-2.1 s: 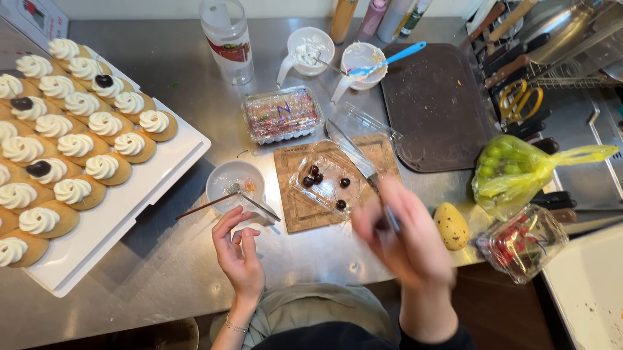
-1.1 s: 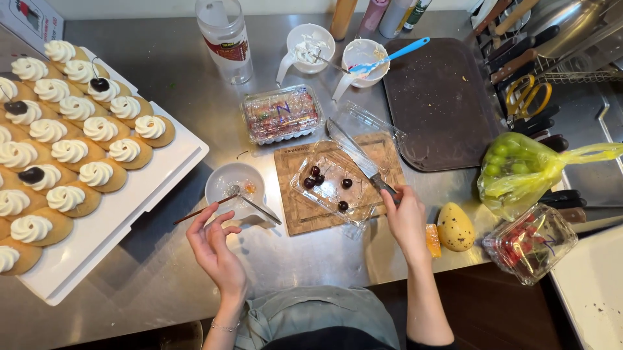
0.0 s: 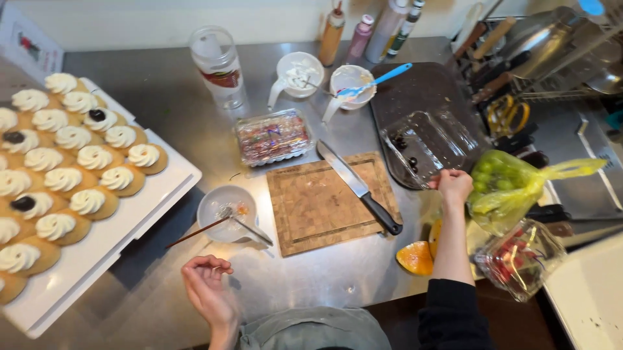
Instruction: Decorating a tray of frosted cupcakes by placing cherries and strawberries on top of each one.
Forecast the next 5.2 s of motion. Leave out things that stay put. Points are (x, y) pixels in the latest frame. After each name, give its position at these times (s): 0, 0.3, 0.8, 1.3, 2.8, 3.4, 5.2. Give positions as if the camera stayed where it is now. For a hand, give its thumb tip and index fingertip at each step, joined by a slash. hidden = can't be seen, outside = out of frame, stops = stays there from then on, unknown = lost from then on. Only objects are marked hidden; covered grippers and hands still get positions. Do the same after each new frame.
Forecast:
translucent white measuring cup of glaze: (227, 213) (227, 213) (199, 169) (193, 159) stops
small metal spoon: (249, 228) (249, 228) (222, 184) (217, 168) hidden hidden hidden
thin brown-handled brush: (199, 231) (199, 231) (214, 178) (217, 166) stops
dark cherry with stem: hidden hidden hidden (399, 137) (240, 188) (272, 201) hidden
left hand: (188, 270)/(209, 262) (222, 250)/(235, 247) (207, 198)/(209, 199) (218, 233)/(221, 227) (243, 191)/(235, 168) (278, 213)/(235, 179) unknown
right hand: (445, 173)/(445, 173) (440, 176)/(451, 178) (415, 174)/(419, 167) (397, 133)/(398, 134) (262, 206)/(259, 187) (281, 210)/(279, 191) (442, 190)/(433, 177)

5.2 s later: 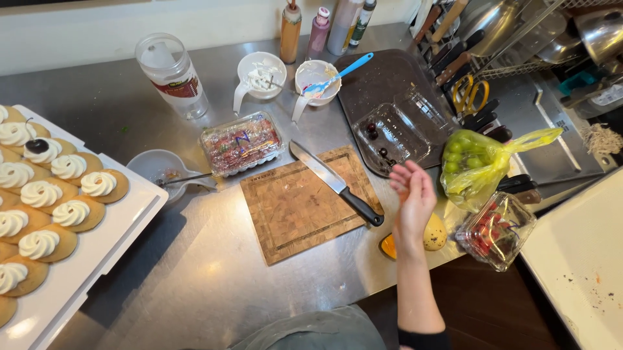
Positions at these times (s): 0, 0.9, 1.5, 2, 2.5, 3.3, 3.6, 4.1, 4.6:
clear plastic strawberry container: (495, 230) (495, 230) (495, 230) (495, 230) (495, 230) (479, 226) (483, 230) (451, 234) (286, 220)
right hand: (417, 175)/(407, 162) (387, 239)/(382, 242) outside outside outside (493, 241)/(477, 245) (487, 236)/(481, 238) (455, 246)/(437, 228) (306, 237)/(309, 217)

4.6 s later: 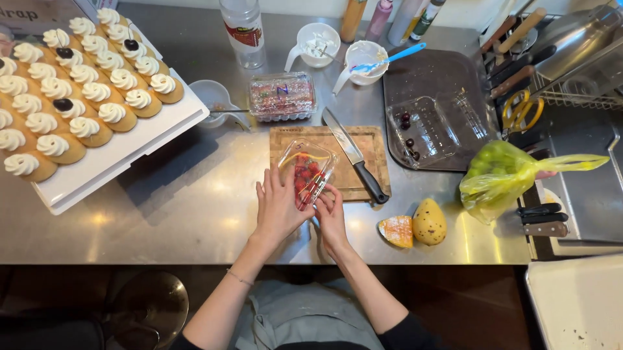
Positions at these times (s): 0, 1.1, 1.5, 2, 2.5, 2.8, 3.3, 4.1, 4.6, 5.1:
translucent white measuring cup of glaze: (209, 102) (209, 102) (209, 102) (221, 119) (250, 193) (238, 184) (238, 167) stops
small metal spoon: hidden hidden hidden (232, 139) (224, 230) (241, 197) (235, 196) (219, 163) (225, 163) (225, 162)
thin brown-handled brush: (229, 111) (229, 111) (229, 111) (222, 142) (216, 172) (255, 183) (258, 179) (261, 177) (250, 177) (249, 179)
clear plastic strawberry container: (305, 175) (298, 173) (323, 167) (315, 160) stops
left hand: (313, 210)/(294, 167) (299, 182)/(300, 160) (251, 116)/(258, 114) (240, 148)/(249, 148) (225, 228)/(229, 233) (221, 212)/(225, 221) (212, 199)/(216, 180) (214, 164)/(215, 159) (220, 165)/(219, 160) (220, 163)/(219, 158)
right hand: (318, 199)/(327, 184) (306, 192)/(315, 175) (337, 185)/(352, 174) (310, 209)/(311, 197) (208, 183)/(219, 168) (251, 173)/(251, 179) (251, 172)/(254, 177) (271, 173)/(264, 177) (253, 178)/(250, 179) (248, 175)/(246, 179)

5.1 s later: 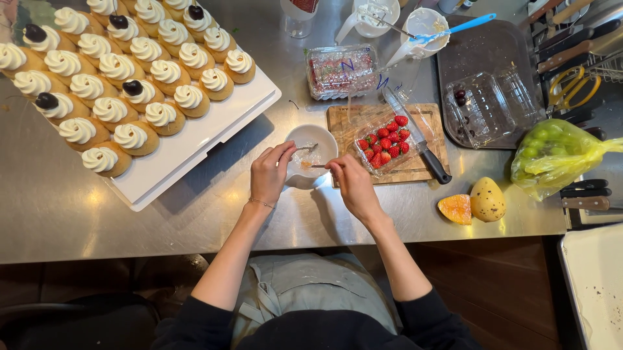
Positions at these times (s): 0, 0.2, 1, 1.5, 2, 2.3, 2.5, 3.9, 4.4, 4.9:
thin brown-handled brush: (326, 166) (333, 160) (333, 158) (331, 157) (330, 161) (364, 147) (463, 146) (484, 137) (348, 57) (245, 32)
red strawberry: hidden hidden hidden hidden hidden hidden hidden (413, 111) (368, 116) (242, 107)
left hand: (295, 150)/(294, 144) (291, 148)/(290, 142) (285, 153)/(282, 143) (283, 153)/(284, 145) (284, 153)/(283, 142) (284, 156)/(279, 143) (289, 152)/(286, 145) (412, 120)/(407, 101) (364, 126)/(358, 108) (244, 125)/(225, 100)
right hand: (334, 163)/(329, 167) (345, 155)/(339, 159) (343, 148)/(340, 154) (339, 147)/(337, 154) (338, 151)/(336, 157) (399, 139)/(383, 146) (530, 156)/(503, 155) (520, 165)/(507, 162) (415, 85)/(396, 81) (307, 46)/(280, 47)

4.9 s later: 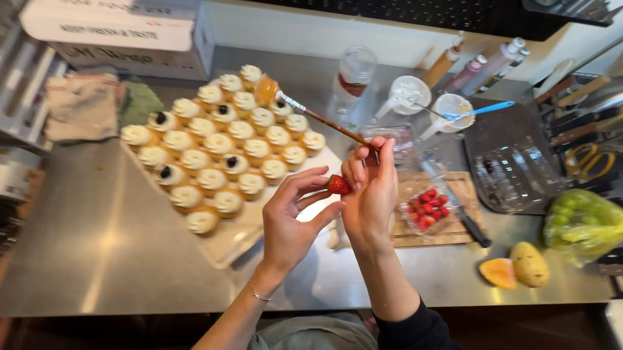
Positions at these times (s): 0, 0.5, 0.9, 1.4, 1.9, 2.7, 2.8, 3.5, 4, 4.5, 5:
thin brown-handled brush: (321, 119) (148, 115) (79, 145) (103, 128) (49, 100) outside outside outside outside outside outside
red strawberry: (338, 185) (153, 197) (118, 212) (124, 186) (48, 177) outside outside outside outside outside outside
left hand: (341, 200)/(327, 180) (136, 217)/(118, 196) (113, 223)/(98, 206) (101, 202)/(100, 185) outside outside outside outside outside outside outside
right hand: (393, 140)/(370, 140) (218, 148)/(200, 149) (168, 150)/(148, 156) (162, 129)/(161, 142) (107, 99)/(111, 118) outside outside outside outside outside outside

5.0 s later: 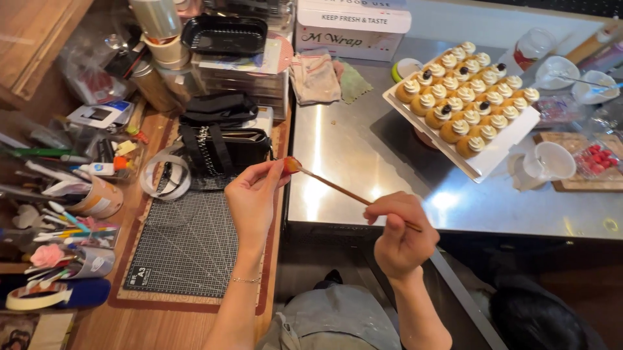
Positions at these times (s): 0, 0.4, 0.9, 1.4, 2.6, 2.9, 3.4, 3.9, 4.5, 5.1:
thin brown-handled brush: (350, 195) (363, 195) (358, 197) (353, 197) (388, 186) (384, 186) (383, 187) (385, 189) (385, 182) (366, 195)
red strawberry: (290, 165) (298, 167) (307, 169) (303, 169) (305, 174) (306, 174) (305, 176) (303, 174) (303, 171) (307, 170)
left hand: (285, 163)/(281, 161) (294, 164)/(289, 162) (300, 165)/(296, 164) (294, 167)/(291, 166) (299, 173)/(297, 171) (300, 172)/(298, 170) (298, 174)/(297, 172) (295, 171)/(294, 170) (295, 166)/(294, 164) (301, 166)/(298, 165)
right hand: (393, 218)/(368, 210) (402, 220)/(379, 212) (397, 220)/(376, 213) (391, 215)/(371, 212) (450, 181)/(421, 190) (444, 178)/(416, 189) (445, 174)/(419, 187) (448, 179)/(420, 189) (449, 190)/(419, 192) (407, 210)/(386, 209)

